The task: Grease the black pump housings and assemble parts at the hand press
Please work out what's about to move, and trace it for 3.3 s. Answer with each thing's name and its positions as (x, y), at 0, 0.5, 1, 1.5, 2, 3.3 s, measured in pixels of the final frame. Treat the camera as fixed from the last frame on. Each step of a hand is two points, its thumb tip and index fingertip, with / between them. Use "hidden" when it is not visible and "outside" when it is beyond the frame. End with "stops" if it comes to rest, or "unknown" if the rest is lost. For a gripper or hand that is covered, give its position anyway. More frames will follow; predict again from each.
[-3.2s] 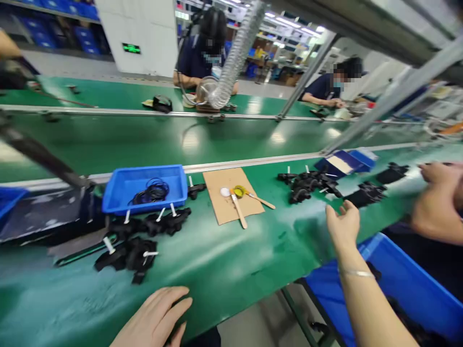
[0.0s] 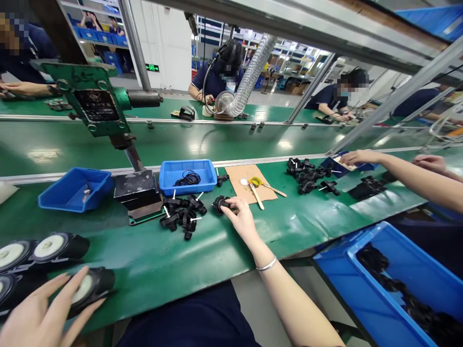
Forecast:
black pump cover with white pin: (221, 204) (225, 203) (221, 207) (166, 238) (166, 249) (172, 252)
black pump housing with white rotor: (141, 259) (167, 250) (173, 254) (164, 258) (152, 258) (143, 267)
right hand: (223, 207)/(225, 203) (229, 204)/(229, 201) (230, 195)/(217, 202) (168, 235)/(172, 227) (162, 260)/(164, 243) (166, 260)/(171, 246)

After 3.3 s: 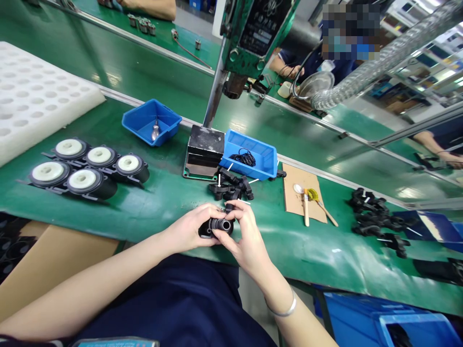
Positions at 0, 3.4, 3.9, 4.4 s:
black pump cover with white pin: (222, 225) (222, 112) (216, 175) (210, 237)
black pump housing with white rotor: (207, 229) (213, 125) (207, 183) (200, 243)
left hand: (218, 239)/(225, 219) (221, 137)/(214, 112) unknown

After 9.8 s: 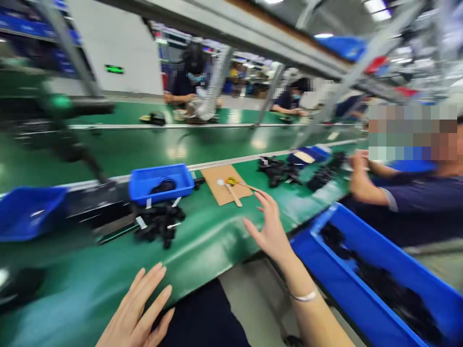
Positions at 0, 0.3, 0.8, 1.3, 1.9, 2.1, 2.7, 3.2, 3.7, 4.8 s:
black pump cover with white pin: hidden (152, 234) (152, 234) (141, 211) (141, 220) (140, 235) (148, 259) (154, 244) (143, 250) (72, 271)
black pump housing with white rotor: (18, 286) (18, 286) (18, 286) (18, 286) (18, 286) (18, 286) (18, 286) (18, 286) (68, 289) (121, 283)
left hand: (159, 303)/(172, 291) (52, 301)/outside (90, 171)/(64, 145) unknown
right hand: (243, 220)/(253, 194) (163, 247)/(155, 227) (139, 245)/(137, 246) (139, 241)/(141, 236) (152, 231)/(146, 225) (151, 238)/(159, 230) (157, 245)/(159, 243) (166, 233)/(159, 236) (158, 228)/(153, 238) (97, 268)/(92, 260)

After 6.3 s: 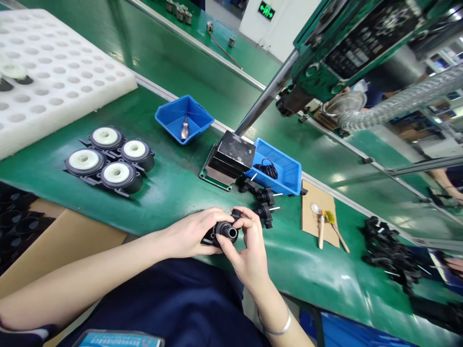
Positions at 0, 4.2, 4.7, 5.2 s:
black pump cover with white pin: (226, 231) (266, 129) (243, 181) (222, 227)
black pump housing with white rotor: (211, 236) (266, 143) (241, 193) (219, 237)
left hand: (221, 247)/(232, 220) (261, 154)/(262, 125) unknown

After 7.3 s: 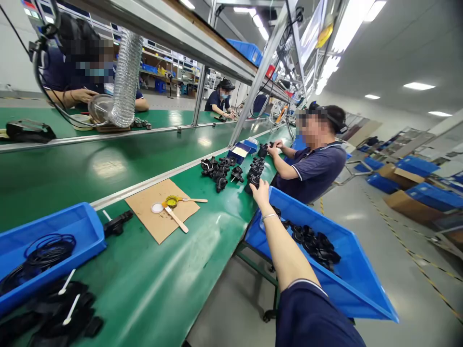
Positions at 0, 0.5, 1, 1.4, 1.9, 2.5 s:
black pump cover with white pin: (71, 323) (71, 323) (71, 323) (46, 302) outside outside

